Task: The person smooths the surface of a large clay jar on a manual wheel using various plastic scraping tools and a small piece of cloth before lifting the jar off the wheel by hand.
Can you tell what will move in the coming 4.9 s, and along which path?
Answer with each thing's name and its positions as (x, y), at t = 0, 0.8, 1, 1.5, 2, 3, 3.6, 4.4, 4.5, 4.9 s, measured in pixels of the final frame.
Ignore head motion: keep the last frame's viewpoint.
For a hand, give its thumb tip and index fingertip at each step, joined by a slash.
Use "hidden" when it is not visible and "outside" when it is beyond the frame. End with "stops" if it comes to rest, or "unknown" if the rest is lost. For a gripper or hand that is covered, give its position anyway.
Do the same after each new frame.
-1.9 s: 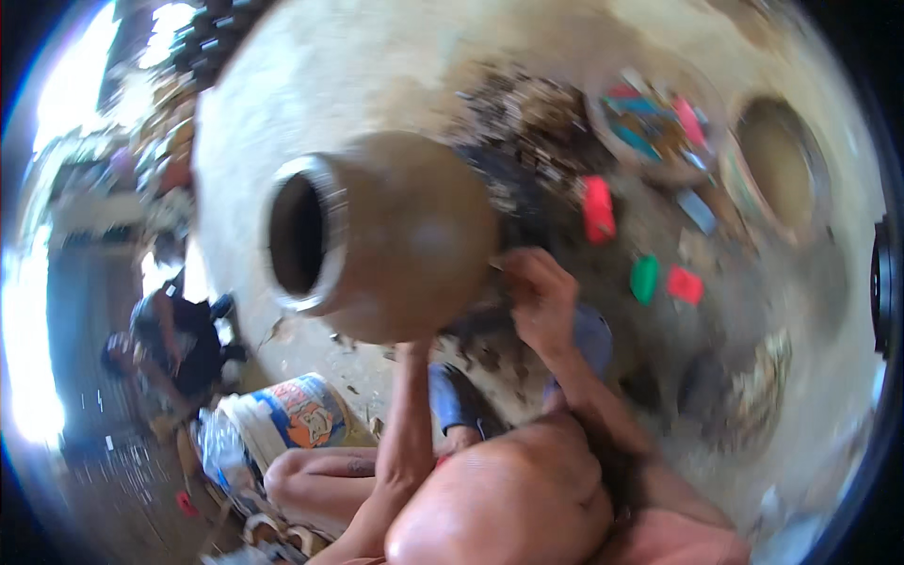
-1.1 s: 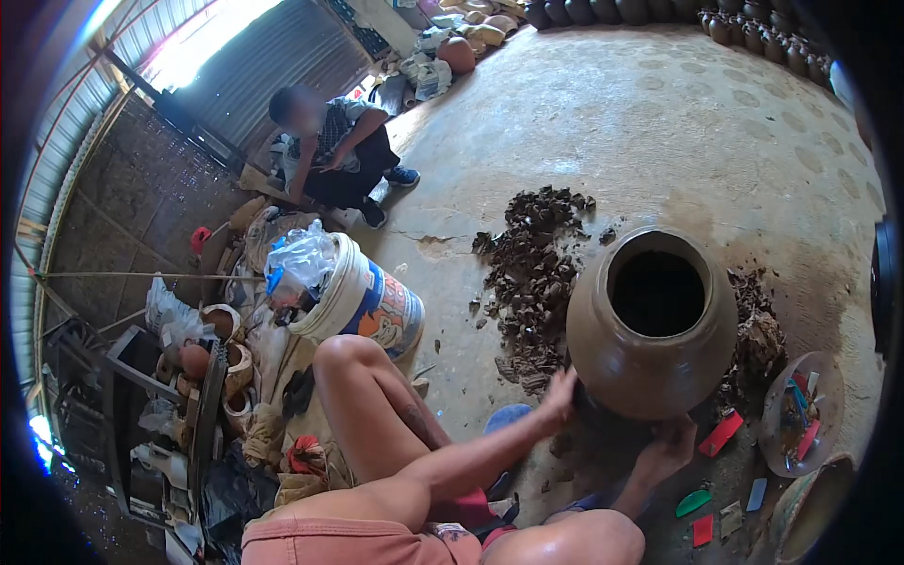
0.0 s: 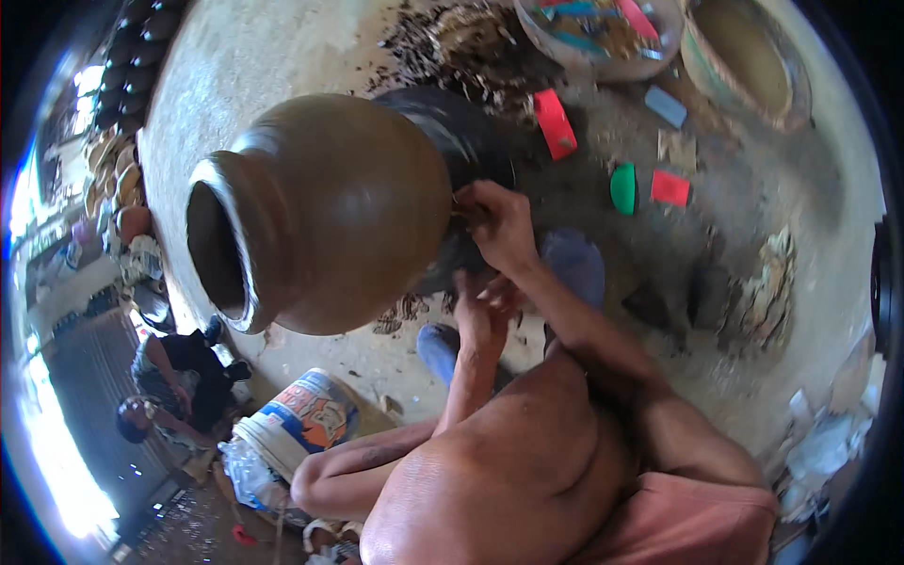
large brown clay jar: (328, 215) (299, 220) (312, 215) (302, 220) (297, 228) (296, 219) (304, 224) (317, 217) stops
black pottery wheel: (460, 162) (438, 173) (450, 167) (443, 172) (438, 201) (432, 213) (430, 247) (454, 154) (459, 161) (449, 248)
curved pale blue scraper: (459, 209) (447, 192) (460, 190) (456, 202) (491, 88) (449, 144) (409, 160) (388, 244) (398, 278) (368, 148)
left hand: (443, 275)/(470, 269) (395, 274)/(424, 258) (400, 267)/(429, 259) (374, 262)/(396, 251) (369, 259)/(375, 248) (379, 259)/(387, 247) (392, 271)/(405, 258) (435, 263)/(436, 247) (428, 268)/(437, 251) (427, 273)/(455, 258)
right hand: (478, 213)/(466, 199) (459, 205)/(452, 191) (467, 209)/(460, 193) (467, 218)/(459, 203) (509, 95)/(497, 70) (461, 175)/(451, 164) (443, 168)/(429, 151) (434, 240)/(414, 218) (439, 262)/(417, 244) (405, 157)/(384, 139)

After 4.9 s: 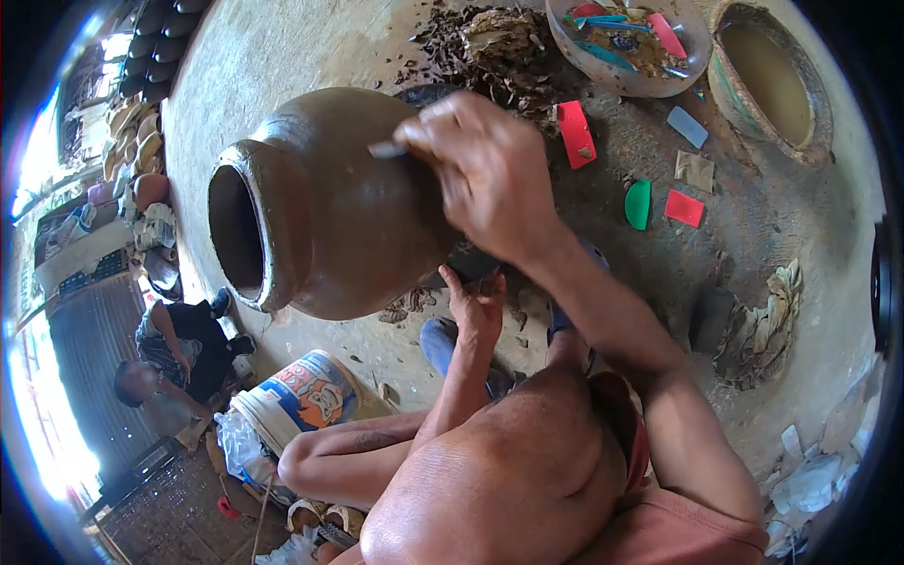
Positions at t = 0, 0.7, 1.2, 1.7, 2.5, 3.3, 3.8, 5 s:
large brown clay jar: (333, 202) (320, 212) (319, 212) (317, 213) (330, 207) (323, 202) (327, 196) (335, 198)
black pottery wheel: (459, 247) (467, 214) (460, 177) (463, 176) (464, 164) (464, 171) (459, 197) (476, 158)
curved pale blue scraper: (386, 148) (401, 101) (445, 247) (440, 231) (464, 176) (443, 229) (457, 163) (425, 229)
left hand: (436, 270)/(465, 258) (382, 251)/(392, 238) (398, 251)/(408, 239) (392, 263)/(420, 245) (391, 244)/(412, 227) (390, 257)/(419, 240) (395, 254)/(417, 242) (401, 261)/(421, 246)
right hand: (421, 160)/(402, 141) (428, 113)/(415, 100) (483, 251)/(467, 234) (469, 248)/(460, 228) (483, 186)/(474, 175) (467, 235)/(459, 230) (482, 182)/(474, 169) (459, 230)/(441, 222)

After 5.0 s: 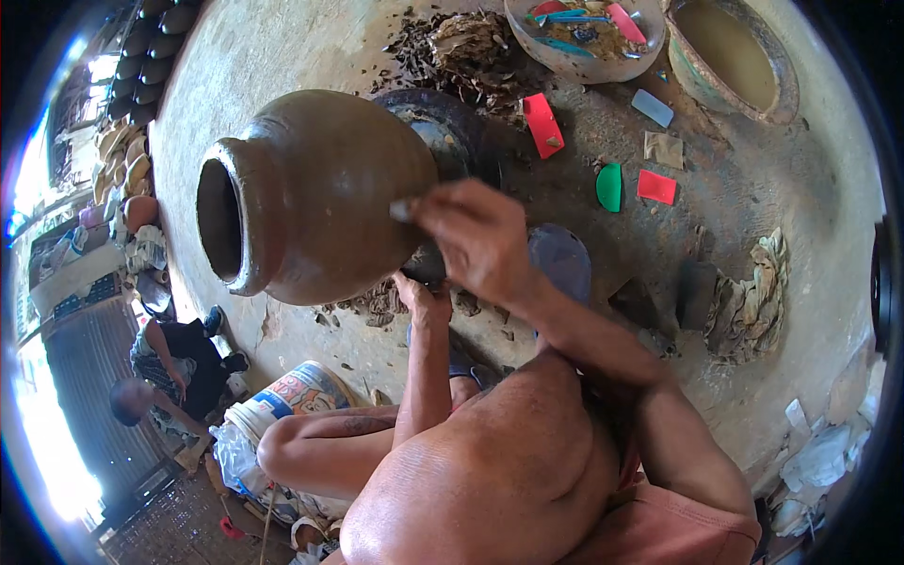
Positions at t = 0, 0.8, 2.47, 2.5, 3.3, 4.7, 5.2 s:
large brown clay jar: (322, 198) (326, 193) (355, 172) (351, 175) (347, 166) (391, 168) (440, 116)
black pottery wheel: (455, 155) (459, 160) (477, 211) (475, 212) (478, 187) hidden (428, 213)
curved pale blue scraper: (403, 210) (371, 273) (279, 317) (268, 319) (660, 241) (615, 269) (615, 269)
green plastic scraper: (609, 186) (609, 186) (609, 186) (609, 186) (609, 186) outside (181, 210)
left hand: (387, 260)/(407, 246) (423, 253)/(450, 232) (403, 258)/(422, 248) (403, 259)/(421, 250) (223, 380)/(221, 363) (372, 246)/(372, 232) (353, 168)/(367, 165)
right hand: (434, 210)/(416, 202) (426, 252)/(400, 244) (473, 179)/(448, 167) (488, 157)/(463, 143) (673, 222)/(667, 209) outside (226, 161)/(214, 175)

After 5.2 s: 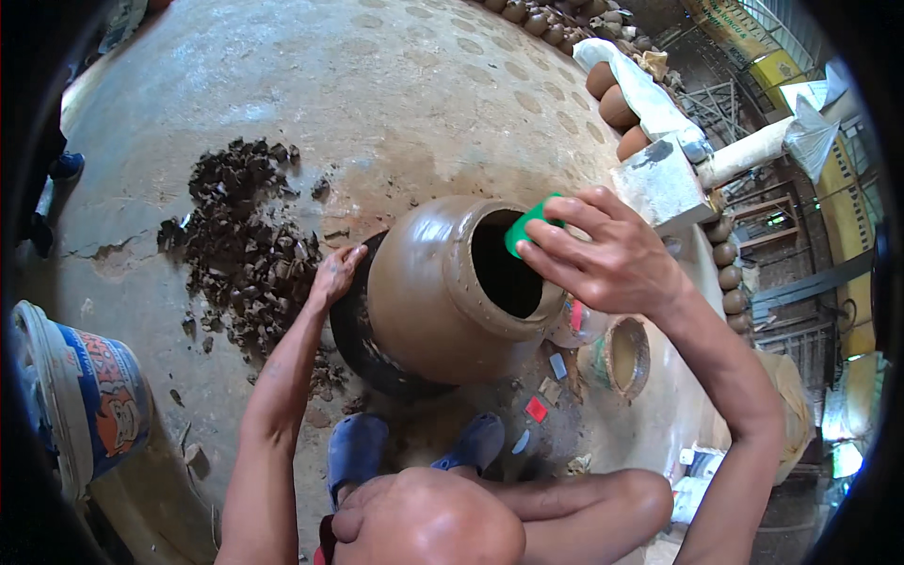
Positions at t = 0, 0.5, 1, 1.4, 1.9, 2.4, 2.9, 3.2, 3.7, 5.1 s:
large brown clay jar: (466, 290) (463, 289) (454, 289) (444, 279) (457, 289) (458, 286) (418, 300) (453, 294) (454, 290) (446, 297)
black pottery wheel: (370, 332) (362, 327) (350, 327) (340, 319) (368, 319) (376, 323) (338, 339) (368, 320) (359, 324) (363, 331)
green plastic scraper: (531, 227) (523, 265) hidden hidden hidden hidden hidden hidden hidden hidden
left hand: (362, 248)/(355, 251) (352, 329)/(350, 346) (328, 319)/(318, 325) (326, 293)/(321, 296) (341, 329)/(325, 332) (376, 355)/(370, 363) (393, 364)/(394, 372) (364, 347)/(361, 357) (369, 369)/(367, 376) (343, 325)/(338, 327)
right hand: (556, 256)/(536, 240) (548, 280)/(557, 276) (522, 262)/(530, 256) (515, 269)/(526, 265) (520, 290)/(527, 283) (529, 295)/(534, 289) (538, 287)/(539, 282) (513, 285)/(521, 288) (514, 293)/(508, 284) (511, 298)/(502, 292)

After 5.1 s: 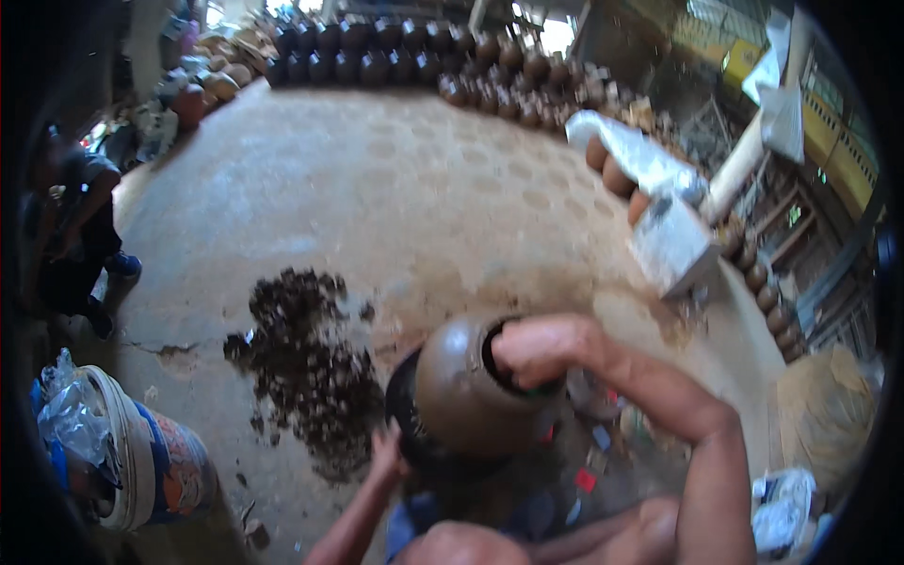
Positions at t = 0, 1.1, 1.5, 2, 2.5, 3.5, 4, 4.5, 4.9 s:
large brown clay jar: (484, 387) (478, 379) (480, 378) (483, 379) (468, 377) (490, 379) stops
black pottery wheel: (415, 427) (400, 436) (403, 437) (411, 439) (397, 439) (416, 425) (414, 420) (406, 421) (402, 420)
green plastic scraper: hidden (526, 386) (525, 383) (529, 385) (512, 381) (517, 329) hidden hidden hidden
left hand: (396, 421)/(393, 424) (426, 450)/(430, 465) (423, 451)/(434, 466) (383, 407)/(391, 417) (393, 421)/(404, 431) (380, 408)/(388, 414) (377, 403)/(381, 414) (441, 460)/(451, 483) (419, 450)/(420, 464)
right hand: (525, 375)/(519, 373) (517, 380)/(520, 375) (511, 376)/(516, 371) (514, 376)/(513, 374) (503, 370)/(506, 370) (540, 327)/(526, 317) (531, 354)/(538, 354) (537, 369)/(536, 365) (529, 365)/(527, 361)

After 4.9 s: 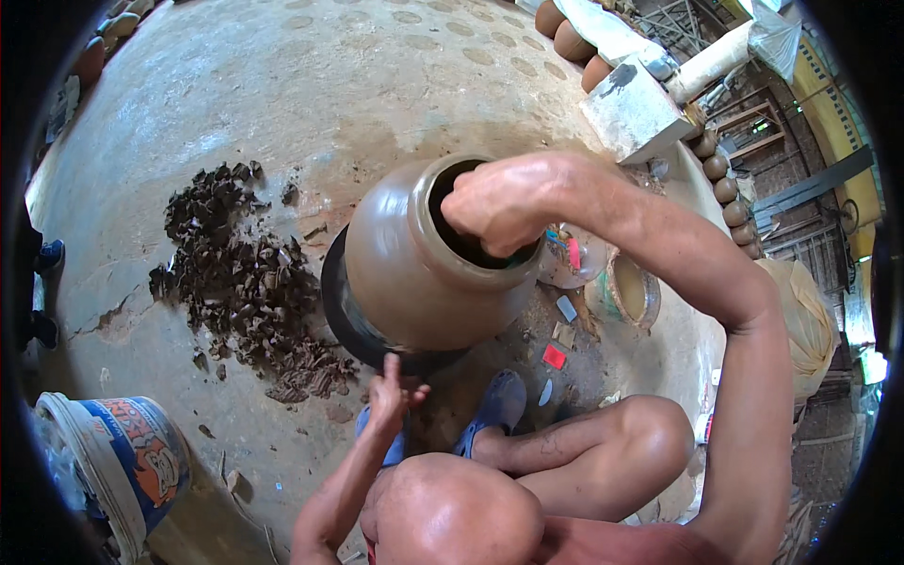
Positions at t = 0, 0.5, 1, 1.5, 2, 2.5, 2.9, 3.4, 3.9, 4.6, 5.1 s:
large brown clay jar: (442, 254) (443, 254) (443, 251) (432, 254) (420, 253) (423, 252) (423, 252) (423, 252) (423, 254) (425, 259) (428, 260)
black pottery wheel: (353, 311) (355, 316) (360, 323) (366, 341) (424, 347) (453, 317) (453, 317) (453, 317) (438, 346) (443, 368) (439, 375)
green plastic scraper: hidden (502, 257) (509, 259) (491, 258) (528, 207) (548, 363) stops
rectangular translucent blue scraper: (566, 308) (566, 308) (566, 308) (566, 308) (566, 308) (566, 308) (566, 306) (562, 220) (580, 208) (560, 208) (569, 226)
left hand: (376, 343)/(381, 358) (388, 349)/(399, 362) (349, 324)/(355, 327) (363, 330)/(375, 339) (316, 303)/(318, 297) (334, 336)/(325, 330) (318, 348)/(316, 341) (328, 366)/(322, 353) (322, 307)/(326, 301) (362, 352)/(365, 357) (365, 349)/(363, 349)
right hand: (500, 231)/(496, 227) (493, 242)/(480, 241) (485, 247)/(488, 242) (472, 239)/(475, 243) (514, 181)/(496, 173) (552, 331)/(553, 322) (565, 313)/(568, 308) (547, 239)/(544, 238) (580, 214)/(576, 202) (564, 215)/(548, 198) (563, 245)/(553, 220)

